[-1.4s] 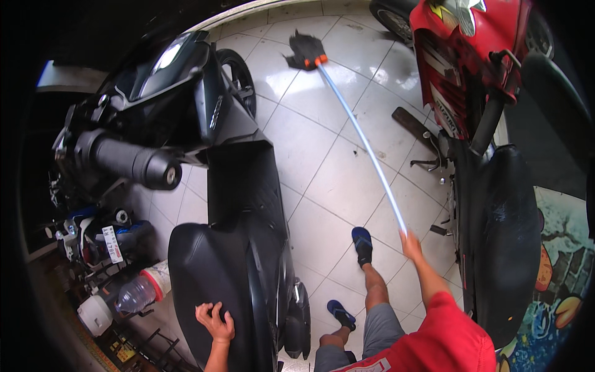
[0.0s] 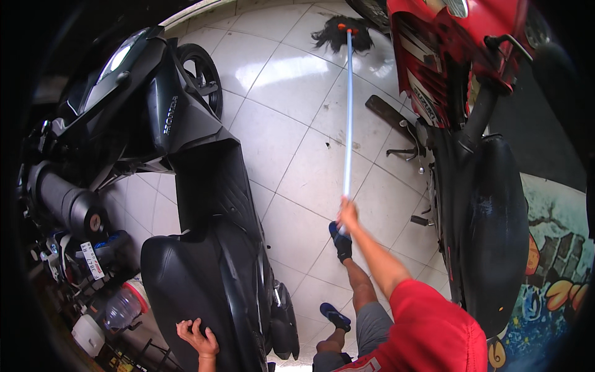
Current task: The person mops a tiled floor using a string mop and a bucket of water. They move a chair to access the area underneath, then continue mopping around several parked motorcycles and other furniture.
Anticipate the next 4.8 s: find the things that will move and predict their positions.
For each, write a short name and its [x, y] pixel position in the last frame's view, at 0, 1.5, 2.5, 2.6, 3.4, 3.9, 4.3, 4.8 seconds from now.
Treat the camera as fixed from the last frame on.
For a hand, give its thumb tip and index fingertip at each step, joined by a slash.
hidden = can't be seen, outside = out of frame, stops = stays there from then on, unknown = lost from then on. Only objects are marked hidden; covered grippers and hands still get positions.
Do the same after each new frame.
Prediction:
string mop with light blue handle: [350, 113] [369, 276] [393, 270] [391, 265] [401, 281] [395, 296] [364, 288] [380, 319]
left hand: [208, 331]/[198, 321] [203, 318]/[195, 312] [192, 316]/[173, 316] [196, 316]/[177, 317] [395, 313]/[402, 300] [413, 343]/[413, 339] [379, 310]/[381, 305] [407, 347]/[412, 341]
right hand: [344, 200]/[342, 211] [392, 356]/[391, 361] [413, 342]/[410, 341] [412, 335]/[409, 333] [405, 340]/[403, 334] [422, 365]/[422, 357] [400, 339]/[400, 331] [425, 368]/[426, 363]

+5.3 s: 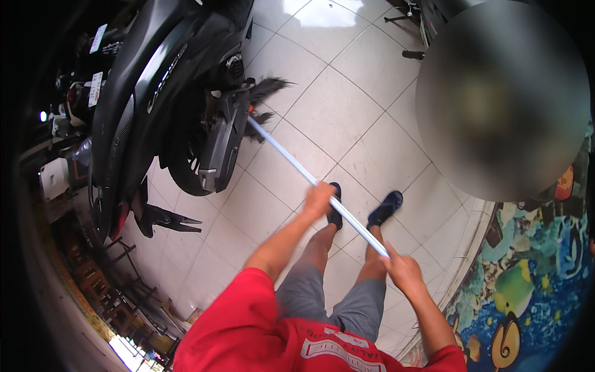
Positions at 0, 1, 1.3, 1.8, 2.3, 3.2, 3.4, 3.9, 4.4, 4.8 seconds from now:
string mop with light blue handle: [307, 175] [393, 229] [344, 241] [416, 219] [417, 244] [430, 239] [419, 270] [450, 253] [436, 294] [476, 228]
left hand: [331, 197]/[333, 195] [420, 253]/[421, 248] [352, 244]/[354, 243] [414, 237]/[420, 233] [419, 286]/[419, 279] [367, 249]/[368, 241] [300, 268]/[299, 261] [409, 260]/[426, 245] [430, 329]/[428, 327] [452, 259]/[457, 252]
right hand: [383, 259]/[389, 248] [470, 306]/[477, 300] [410, 299]/[415, 285] [415, 320]/[417, 315] [405, 351]/[408, 348] [414, 326]/[410, 329] [394, 368]/outside [430, 330]/[429, 329] outside [453, 297]/[451, 297]

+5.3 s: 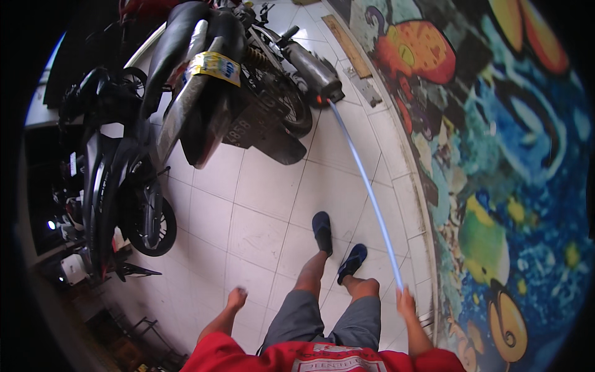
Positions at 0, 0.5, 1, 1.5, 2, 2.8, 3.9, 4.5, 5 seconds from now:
string mop with light blue handle: [365, 181] [352, 105] [333, 52] [364, 116] [356, 94] [381, 207] [337, 284] [358, 316] [333, 325]
left hand: [247, 293]/[243, 290] [287, 323]/[288, 322] [313, 261]/[312, 260] [319, 291]/[320, 292] [313, 269]/[312, 264] [320, 309]/[317, 303] [348, 293]/[351, 285] [382, 339]/[384, 337] [359, 335]/[356, 329]
right hand: [398, 290]/[402, 291] [397, 186]/[399, 191] [378, 115]/[380, 100] [422, 212]/[423, 207] [401, 167]/[406, 163] [412, 284]/[413, 279] [373, 342]/[377, 335] outside/[411, 367] outside/[393, 367]

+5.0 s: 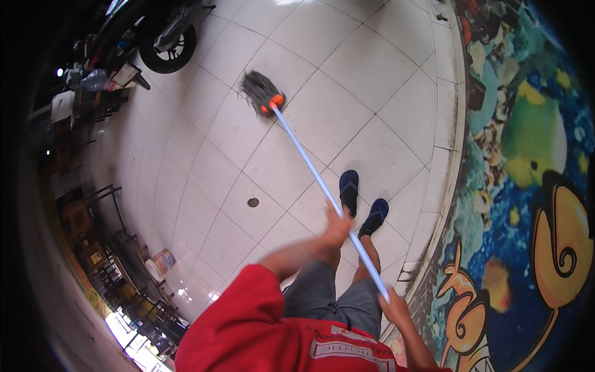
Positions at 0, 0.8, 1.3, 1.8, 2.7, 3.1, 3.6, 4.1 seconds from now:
string mop with light blue handle: [325, 189] [304, 191] [357, 247] [350, 218] [422, 244] [383, 321] [402, 260] [369, 331]
left hand: [351, 223]/[349, 215] [299, 190]/[305, 182] [365, 281]/[365, 280] [344, 238]/[343, 232] [410, 247]/[411, 241] [362, 359]/[364, 357] [387, 255]/[391, 251] [352, 362]/[356, 360]
right hand: [380, 297]/[385, 291] [342, 265]/[339, 265] [383, 353]/[378, 344] [361, 318]/[360, 310] [388, 319]/[391, 314] outside [372, 323]/[380, 316] outside

